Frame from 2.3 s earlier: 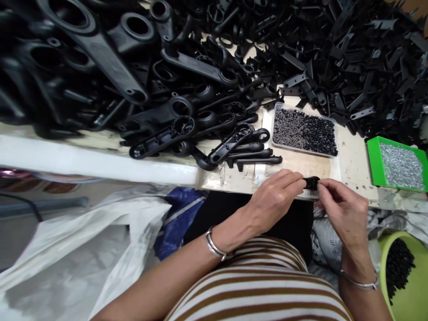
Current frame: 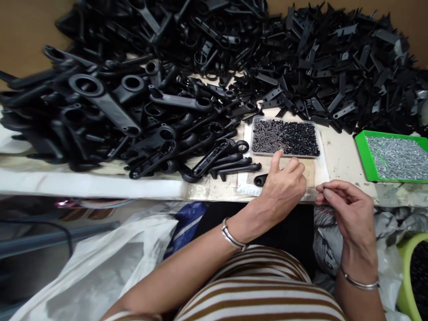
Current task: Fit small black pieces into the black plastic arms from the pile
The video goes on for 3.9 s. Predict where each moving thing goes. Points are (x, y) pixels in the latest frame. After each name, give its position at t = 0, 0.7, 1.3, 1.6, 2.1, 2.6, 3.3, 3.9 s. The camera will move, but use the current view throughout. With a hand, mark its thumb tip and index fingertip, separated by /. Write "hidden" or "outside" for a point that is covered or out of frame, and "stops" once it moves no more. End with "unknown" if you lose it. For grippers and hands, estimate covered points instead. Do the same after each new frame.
black plastic arm with ring end: (263, 180) (263, 180) (263, 180) (263, 180) (263, 180) (277, 177) (275, 181) (267, 182)
small black pin piece: (315, 188) (308, 194) (289, 192) (291, 194) (291, 197) (300, 188) (289, 180) hidden
left hand: (299, 176)/(298, 182) (299, 198)/(293, 195) (292, 198)/(286, 192) (293, 200)/(287, 195) (289, 202)/(289, 201) (266, 189)/(274, 187) (270, 193)/(276, 194) (268, 194)/(277, 193)
right hand: (323, 191)/(324, 186) (312, 199)/(315, 192) (293, 198)/(293, 198) (294, 197)/(293, 196) (295, 202)/(290, 202) (305, 191)/(301, 193) (292, 185)/(290, 188) (292, 182)/(291, 189)

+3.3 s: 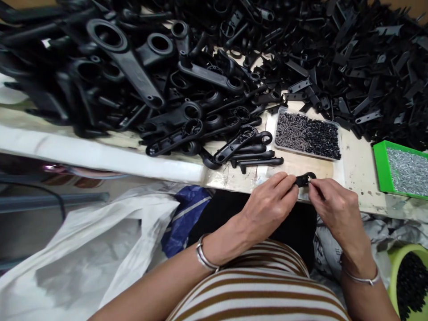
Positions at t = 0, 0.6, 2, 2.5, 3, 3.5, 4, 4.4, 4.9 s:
black plastic arm with ring end: (300, 180) (297, 181) (306, 179) (356, 171) (366, 152) stops
black plastic arm with ring end: (261, 162) (261, 162) (261, 162) (261, 162) (267, 161) (288, 174) stops
left hand: (295, 192)/(297, 192) (292, 193)/(297, 192) (294, 195)/(305, 196) (293, 196)/(301, 190) (259, 165)/(266, 165) (281, 179)/(289, 182) (286, 142)/(283, 152) (278, 137)/(279, 148) (291, 132)/(292, 143)
right hand: (312, 186)/(309, 188) (312, 183)/(308, 190) (313, 181)/(320, 167) (357, 171)/(368, 154) (366, 155)/(363, 143) (321, 144)/(318, 141) (323, 144)/(317, 142) (330, 145)/(324, 143) (336, 147)/(332, 145)

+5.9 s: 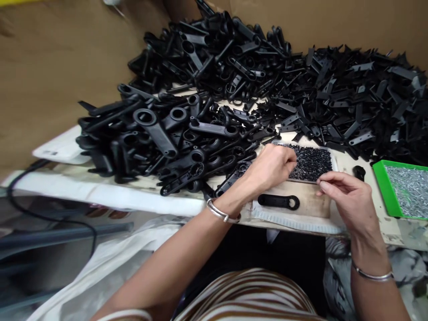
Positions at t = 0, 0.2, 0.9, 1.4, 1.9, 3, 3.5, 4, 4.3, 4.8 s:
black plastic arm with ring end: (279, 202) (279, 202) hidden hidden hidden (282, 203) (282, 211) (286, 204) (283, 208) (281, 208)
small black pin piece: (318, 182) (313, 183) (301, 194) (301, 198) (301, 201) (309, 204) (300, 209) (300, 202) (296, 208) hidden
left hand: (290, 163)/(292, 170) (297, 170)/(297, 170) (304, 203)/(294, 195) (303, 204)/(297, 205) (305, 206)/(297, 205) (278, 207)/(286, 204) (272, 207)/(280, 210) (280, 209)/(285, 209) (283, 213)/(287, 204) (282, 212)/(285, 207)
right hand: (318, 183)/(319, 179) (316, 187)/(314, 180) (304, 201)/(307, 192) (303, 202)/(301, 197) (304, 204)/(304, 202) (312, 210)/(306, 209) (304, 213)/(299, 213) (303, 204)/(300, 207) (300, 211)/(298, 212) (293, 213)/(292, 211)

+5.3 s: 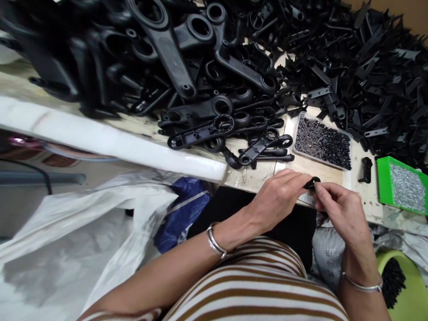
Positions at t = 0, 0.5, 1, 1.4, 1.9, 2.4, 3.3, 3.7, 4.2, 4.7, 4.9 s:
black plastic arm with ring end: (308, 185) (308, 183) (306, 183) (316, 186) (319, 185) (373, 162) (373, 166) stops
black plastic arm with ring end: (274, 159) (274, 159) (274, 159) (274, 159) (274, 159) (276, 158) (288, 173) (294, 176) (301, 175) (301, 177) (301, 180)
left hand: (309, 188)/(312, 183) (307, 188)/(312, 183) (304, 187)/(311, 182) (312, 189)/(319, 183) (317, 193)/(321, 185) (278, 165)/(288, 165) (293, 178)/(292, 183) (298, 180)/(307, 173) (298, 181)/(311, 175) (300, 181)/(311, 176) (303, 183)/(310, 175)
right hand: (315, 186)/(311, 192) (316, 187)/(316, 202) (315, 187)/(312, 191) (323, 187)/(329, 166) (322, 187)/(323, 169) (378, 165)/(368, 151) (323, 152)/(321, 147) (324, 152)/(320, 150) (308, 183)/(299, 181) (304, 182)/(298, 184) (310, 184)/(303, 189)

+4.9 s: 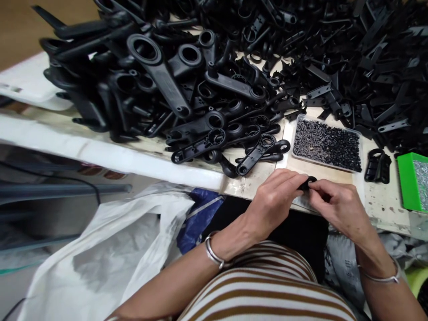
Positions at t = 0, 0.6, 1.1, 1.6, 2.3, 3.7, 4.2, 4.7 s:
black plastic arm with ring end: (304, 185) (301, 185) (303, 185) (294, 184) stops
left hand: (303, 189)/(309, 180) (302, 188)/(307, 180) (310, 181)/(310, 179) (317, 142)/(315, 152) (313, 127)/(318, 132) (344, 151)/(351, 157) (335, 136)/(345, 151) (338, 131)/(328, 140)
right hand: (312, 190)/(306, 195) (312, 192)/(305, 194) (328, 179)/(319, 179) (343, 150)/(339, 150) (349, 149)/(345, 153) unknown

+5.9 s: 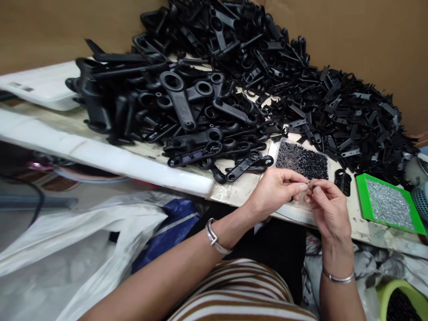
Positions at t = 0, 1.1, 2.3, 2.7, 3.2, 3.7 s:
black plastic arm with ring end: (271, 192) (271, 192) (285, 202) stops
small black pin piece: (310, 186) (308, 195) (293, 202) hidden hidden hidden
left hand: (309, 188)/(312, 186) (309, 199)/(311, 199) (280, 205)/(288, 200) (280, 205)/(287, 200) (281, 205)/(288, 200) (277, 203)/(286, 198)
right hand: (313, 189)/(315, 185) (310, 198)/(307, 197) (297, 207)/(292, 208) (292, 207)/(288, 213) (293, 203)/(294, 218) (295, 206)/(290, 214)

